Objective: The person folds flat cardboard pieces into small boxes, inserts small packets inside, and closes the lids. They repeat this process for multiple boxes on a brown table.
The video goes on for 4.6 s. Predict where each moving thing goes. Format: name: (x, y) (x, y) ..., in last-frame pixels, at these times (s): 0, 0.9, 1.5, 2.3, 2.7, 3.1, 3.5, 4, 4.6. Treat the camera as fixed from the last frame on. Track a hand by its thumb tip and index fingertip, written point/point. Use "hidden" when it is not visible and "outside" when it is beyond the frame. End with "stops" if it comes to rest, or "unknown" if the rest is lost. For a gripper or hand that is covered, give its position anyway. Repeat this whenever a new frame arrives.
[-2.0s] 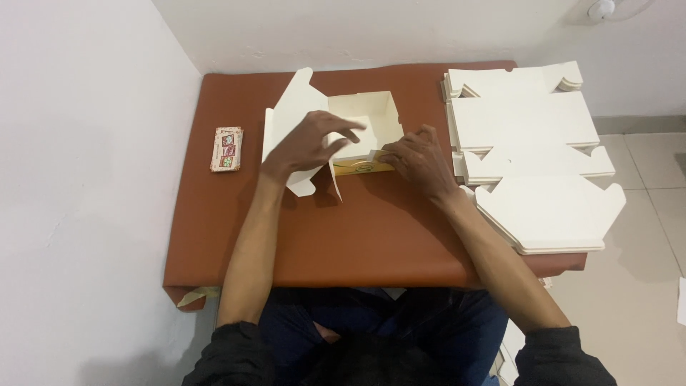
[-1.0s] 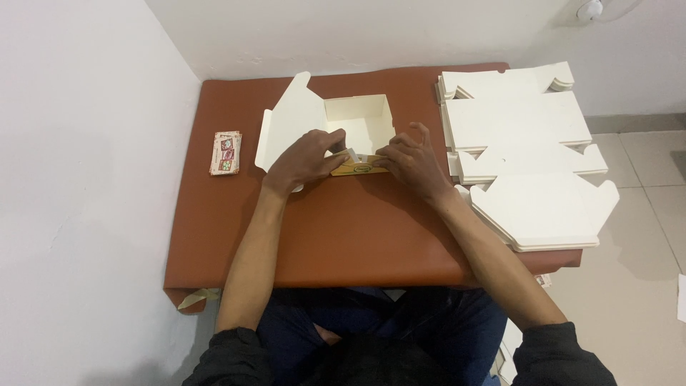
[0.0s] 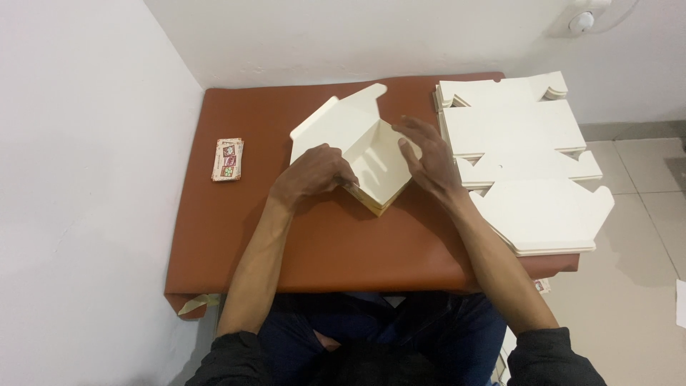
yellow and white cardboard snack box: (371, 163) (365, 158) (366, 157) (370, 163) (367, 161) (376, 148) (378, 140) (375, 147) (377, 152)
small printed packet: (227, 159) (226, 155) (211, 149) (370, 151) (374, 168) stops
left hand: (347, 178)/(354, 188) (241, 162)/(214, 155) (208, 149)/(199, 141) (371, 148)/(374, 136) (303, 107)/(292, 90) (314, 107)/(297, 80) (319, 112)/(321, 94) (328, 134)/(332, 104) (336, 145)/(342, 119)
right hand: (402, 137)/(392, 128) (403, 151)/(400, 150) (402, 151)/(400, 150) (400, 156)/(396, 156) (415, 128)/(416, 111) (422, 123)/(453, 91) (433, 115)/(439, 107) (419, 130)/(422, 102) (412, 138)/(413, 113)

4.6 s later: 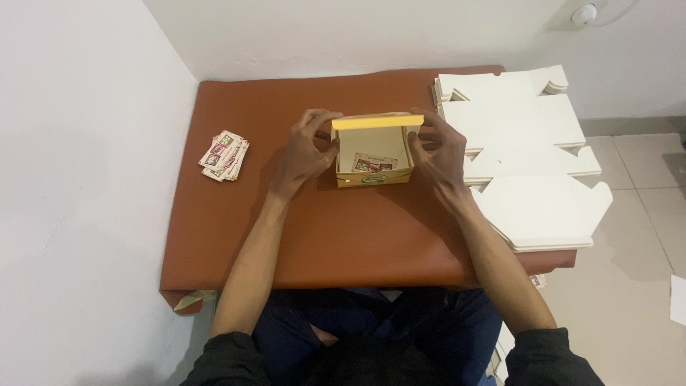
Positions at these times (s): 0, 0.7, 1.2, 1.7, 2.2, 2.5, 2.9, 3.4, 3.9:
yellow and white cardboard snack box: (375, 149) (376, 150) (371, 151) (364, 148) (363, 143) (362, 143) (362, 144) (282, 89) (203, 86)
left hand: (334, 141)/(341, 114) (340, 154)/(346, 122) (337, 182)/(345, 126) (348, 168)/(352, 137) (349, 166)/(353, 136) (345, 157)/(351, 137) (340, 176)/(360, 136) (285, 132)/(274, 93) (237, 103)/(210, 84)
right hand: (411, 135)/(412, 110) (404, 143)/(405, 121) (417, 174)/(398, 127) (395, 167)/(384, 146) (397, 157)/(386, 152) (388, 163)/(384, 155) (388, 166)/(386, 154) (336, 117)/(323, 88) (341, 140)/(337, 126)

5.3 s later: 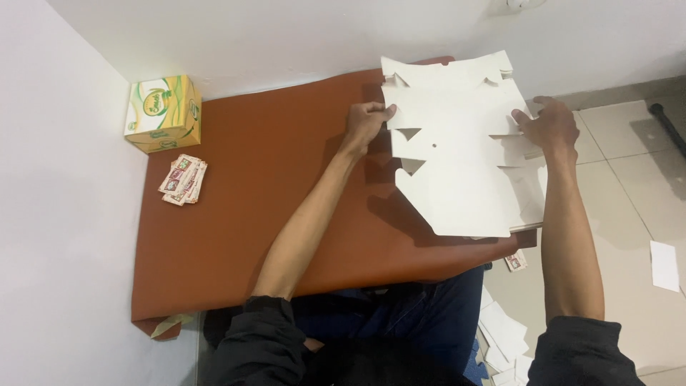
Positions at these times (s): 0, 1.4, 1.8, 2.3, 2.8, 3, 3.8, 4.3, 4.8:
flat cardboard snack box blank: (458, 145) (309, 153) (314, 153) stops
left hand: (396, 107)/(395, 111) (245, 121)/(239, 114) (271, 133)/(252, 116) (302, 176)/(297, 134) (308, 199)/(306, 155) (307, 199)/(306, 155) (269, 154)/(263, 185) (302, 197)/(303, 181) (304, 215)/(313, 188)
right hand: (516, 110)/(533, 100) (345, 146)/(350, 133) (355, 149)/(366, 136) (368, 145)/(377, 127) (357, 137)/(358, 134) (340, 163)/(335, 157) (334, 195)/(335, 192) (334, 196)/(334, 193) (334, 206)/(331, 197)

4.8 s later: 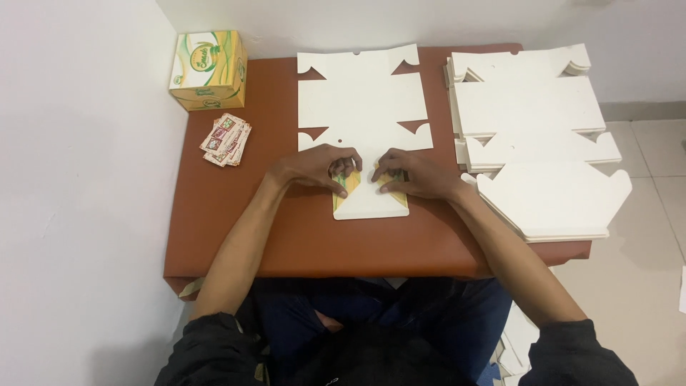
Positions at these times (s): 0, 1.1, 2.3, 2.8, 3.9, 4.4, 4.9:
left hand: (346, 197)/(358, 170) (338, 198)/(343, 185) (345, 211)/(346, 181) (330, 141)/(326, 132) (315, 119)/(305, 126) (296, 97)/(310, 114) (338, 143)/(342, 132)
right hand: (379, 192)/(376, 182) (383, 200)/(391, 190) (370, 207)/(390, 198) (396, 149)/(402, 136) (387, 154)/(381, 142) stops

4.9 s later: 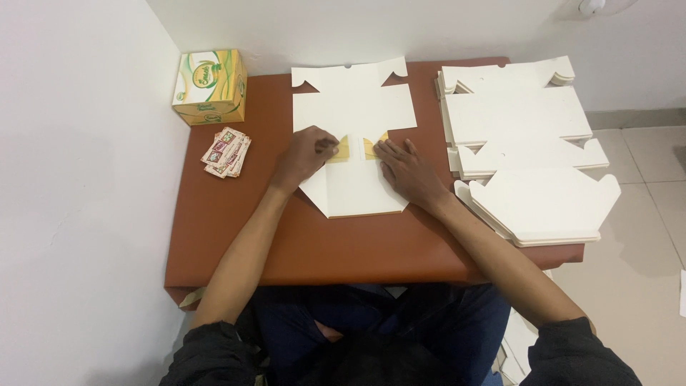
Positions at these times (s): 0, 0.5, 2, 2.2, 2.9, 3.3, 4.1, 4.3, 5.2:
flat cardboard snack box blank: (357, 143) (358, 143) (378, 126) (400, 126) (406, 117) (398, 116) (395, 119) (394, 122) (397, 127)
left hand: (333, 154)/(337, 143) (350, 175)/(340, 151) (329, 137)/(312, 89) (331, 142)/(324, 105) (360, 201)/(366, 162) (342, 167)/(349, 163) (342, 172)/(347, 168) (340, 174)/(347, 168) (351, 149)/(358, 151)
right hand: (382, 163)/(374, 151) (381, 165)/(371, 151) (441, 123)/(450, 103) (455, 129)/(462, 104) (452, 126)/(455, 106) (409, 136)/(405, 121) (393, 147)/(385, 130) (392, 150)/(385, 139) (387, 164)/(394, 164)

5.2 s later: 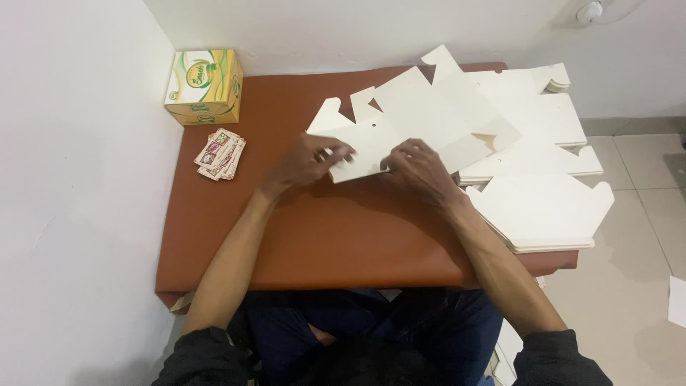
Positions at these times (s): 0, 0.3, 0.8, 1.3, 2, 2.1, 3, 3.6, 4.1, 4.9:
flat cardboard snack box blank: (394, 131) (369, 148) (362, 128) (368, 118) (362, 136) (361, 136) (361, 135) (361, 136) (357, 139) (352, 164)
left hand: (348, 153)/(355, 155) (283, 146)/(305, 145) (300, 172)/(304, 147) (330, 146)/(312, 121) (334, 157)/(304, 121) (333, 159)/(312, 120) (348, 160)/(358, 142) (340, 153)/(324, 114) (330, 154)/(319, 116) (323, 174)/(325, 132)
right hand: (384, 168)/(391, 168) (370, 201)/(363, 197) (401, 152)/(420, 152) (413, 125)/(459, 90) (391, 148)/(391, 139) (391, 149)/(385, 142) (381, 161)/(383, 142) (398, 146)/(392, 135) (392, 153)/(411, 107) (399, 136)/(403, 128)

